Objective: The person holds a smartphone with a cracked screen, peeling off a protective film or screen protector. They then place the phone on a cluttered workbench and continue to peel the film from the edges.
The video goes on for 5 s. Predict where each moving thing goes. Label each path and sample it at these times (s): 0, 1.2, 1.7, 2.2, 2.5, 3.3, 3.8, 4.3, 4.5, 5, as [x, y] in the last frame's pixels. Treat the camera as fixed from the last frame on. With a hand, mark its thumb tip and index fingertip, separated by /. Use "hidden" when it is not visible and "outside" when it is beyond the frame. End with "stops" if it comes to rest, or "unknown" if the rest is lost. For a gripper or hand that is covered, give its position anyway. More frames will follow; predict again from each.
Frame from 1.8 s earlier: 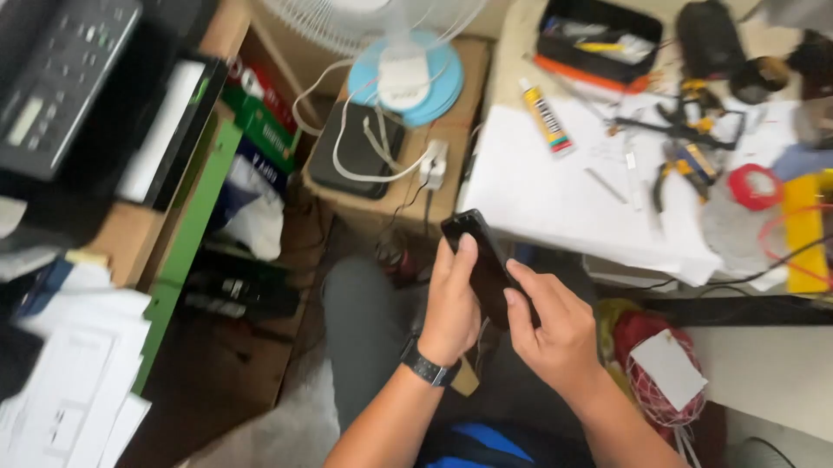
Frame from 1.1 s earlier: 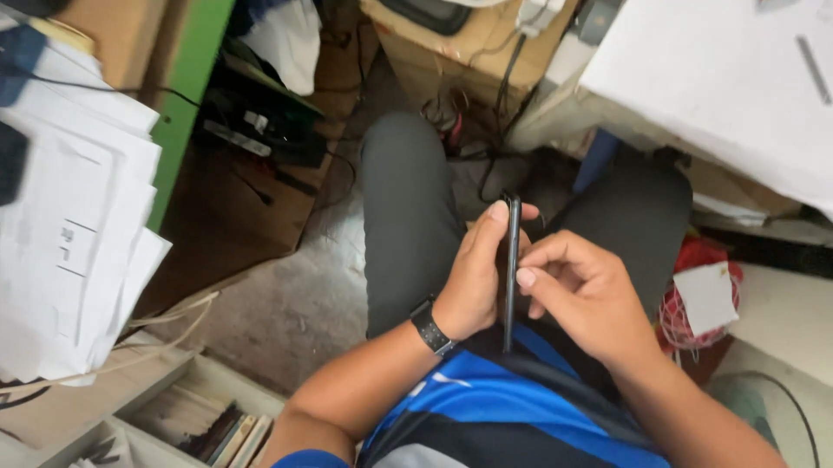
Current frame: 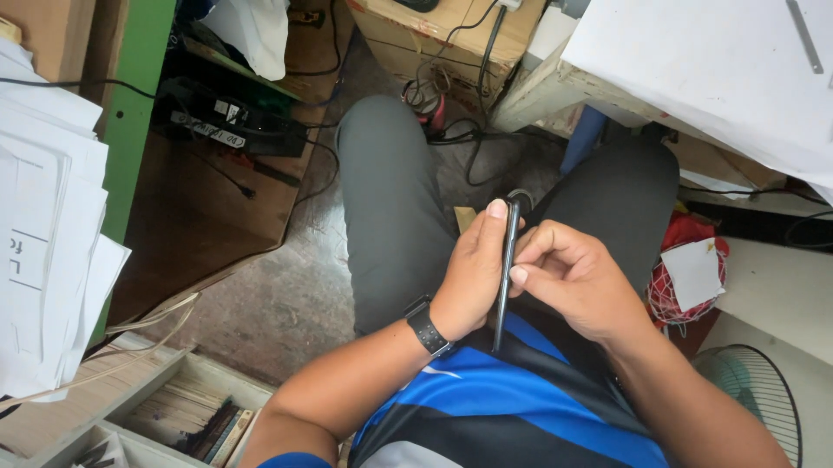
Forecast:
black smartphone: [505, 274] [519, 272] [520, 272] [516, 257] [512, 255] [511, 249] [505, 244] [502, 243] [504, 240] [500, 221]
left hand: [495, 202]/[518, 224] [498, 203]/[511, 232] [498, 207]/[505, 236] [513, 205]/[506, 209] [524, 211]/[508, 207] [525, 215]/[501, 200] [519, 211]/[497, 196] [516, 205]/[495, 192] [509, 197]/[492, 184] [487, 202]/[465, 161]
right hand: [516, 273]/[518, 266] [542, 261]/[532, 254] [543, 262]/[533, 256] [556, 259]/[549, 242] [552, 259]/[555, 228] [553, 250]/[558, 220] [550, 247]/[555, 219] [546, 244]/[553, 219] [544, 240]/[550, 215] [548, 232]/[548, 211]

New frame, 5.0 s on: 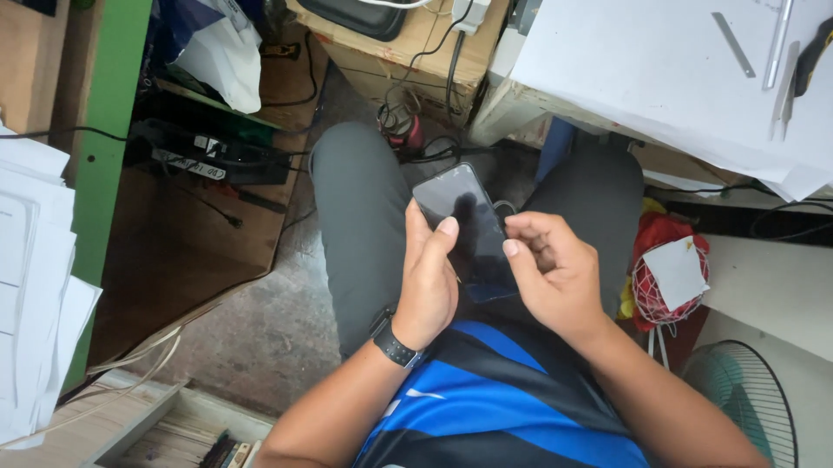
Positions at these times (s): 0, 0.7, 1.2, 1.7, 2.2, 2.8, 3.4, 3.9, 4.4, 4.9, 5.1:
left hand: [451, 217]/[431, 178] [437, 215]/[432, 174] [432, 213]/[431, 174] [431, 219]/[428, 184] [429, 208]/[430, 170] [429, 207]/[430, 169] [429, 207]/[431, 169] [432, 204]/[432, 165] [440, 207]/[430, 167] [505, 266]/[409, 154] [504, 265]/[416, 154]
right hand: [515, 241]/[512, 222] [518, 242]/[508, 227] [517, 242]/[508, 225] [518, 241]/[508, 227] [514, 241]/[507, 224] [515, 242]/[507, 224] [515, 243]/[509, 224] [516, 242]/[509, 225] [511, 241]/[505, 223] [506, 237]/[500, 241] [506, 242]/[502, 246]

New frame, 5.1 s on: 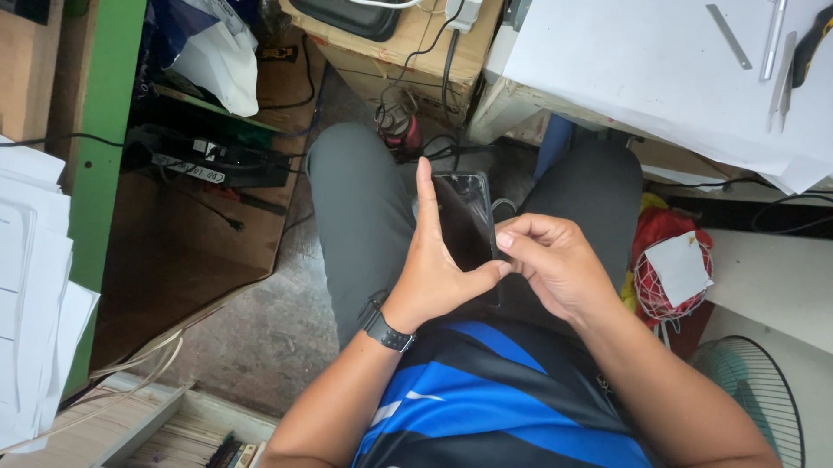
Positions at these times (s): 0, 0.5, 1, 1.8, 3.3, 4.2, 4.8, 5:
left hand: [501, 263]/[410, 153] [507, 263]/[415, 152] [504, 264]/[417, 154] [504, 269]/[426, 158] [503, 276]/[438, 171] [506, 271]/[434, 158] stops

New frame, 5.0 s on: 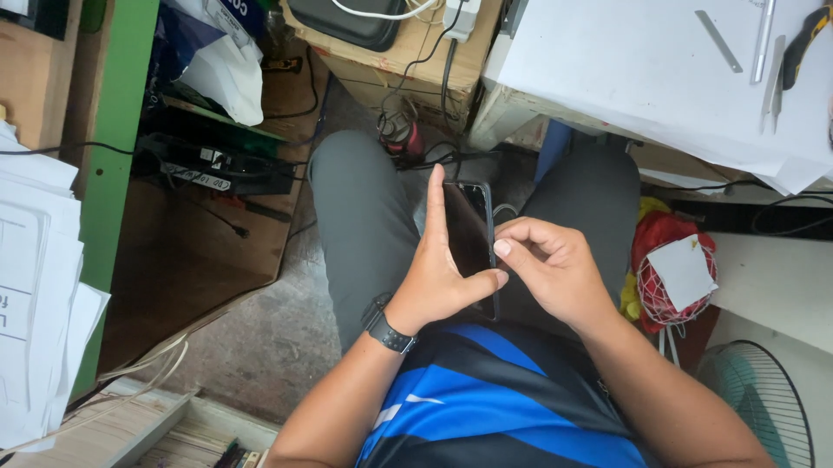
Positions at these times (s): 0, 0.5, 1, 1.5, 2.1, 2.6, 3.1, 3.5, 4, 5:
left hand: [498, 271]/[429, 160] [497, 273]/[429, 162] [501, 279]/[432, 168] [501, 281]/[433, 172] [499, 281]/[433, 174] [501, 276]/[432, 164] [503, 279]/[437, 173] stops

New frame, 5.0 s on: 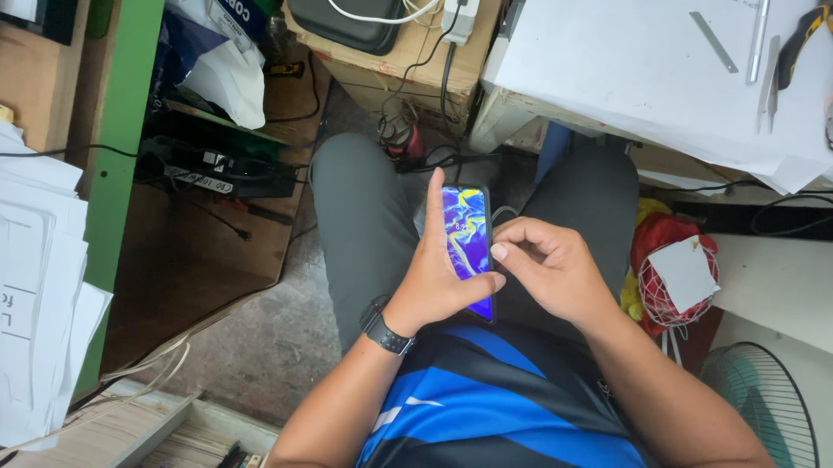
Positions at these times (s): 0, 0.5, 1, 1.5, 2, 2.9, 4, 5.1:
black smartphone: [467, 251] [467, 249] [474, 144] [479, 137] [509, 174] [514, 185] [518, 198] [510, 204]
left hand: [500, 279]/[437, 175] [499, 277]/[434, 173] [507, 133]/[411, 92] [525, 152]/[408, 64] [543, 199]/[459, 93] [543, 227]/[465, 90] [538, 238]/[484, 100] [522, 241]/[489, 108]
right hand: [497, 244]/[493, 253] [498, 242]/[491, 248] [535, 216]/[531, 198] [533, 218]/[529, 205] [572, 186]/[548, 170] [559, 204]/[547, 189] [550, 231]/[539, 199] [532, 233]/[526, 215]

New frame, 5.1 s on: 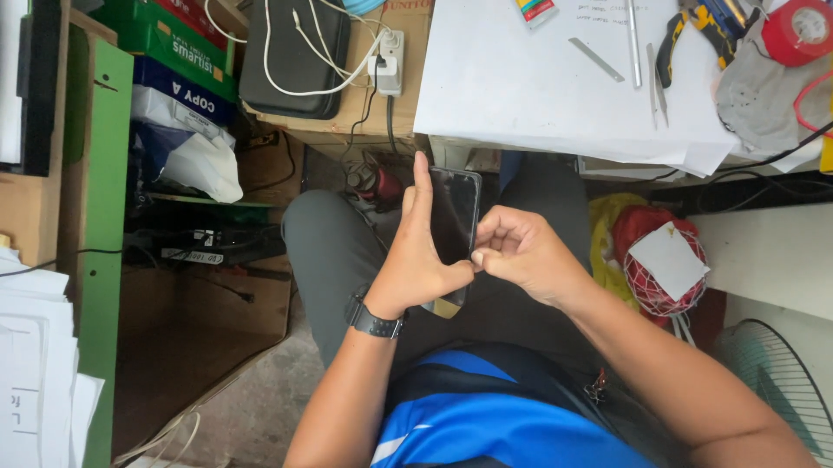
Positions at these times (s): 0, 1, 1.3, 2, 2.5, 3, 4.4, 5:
black smartphone: [452, 235] [454, 256] [454, 258] [472, 219] [531, 106] [541, 100] [489, 27] [535, 22]
left hand: [466, 268]/[410, 157] [463, 290]/[422, 185] [458, 293]/[424, 184] [498, 263]/[455, 149] [518, 155]/[564, 10] [518, 138]/[617, 8] outside outside
right hand: [482, 257]/[473, 241] [480, 258]/[468, 199] [478, 258]/[469, 202] [507, 205]/[501, 172] [585, 115]/[588, 104] [586, 122]/[588, 45] [552, 86]/[549, 69] [569, 56]/[578, 54]

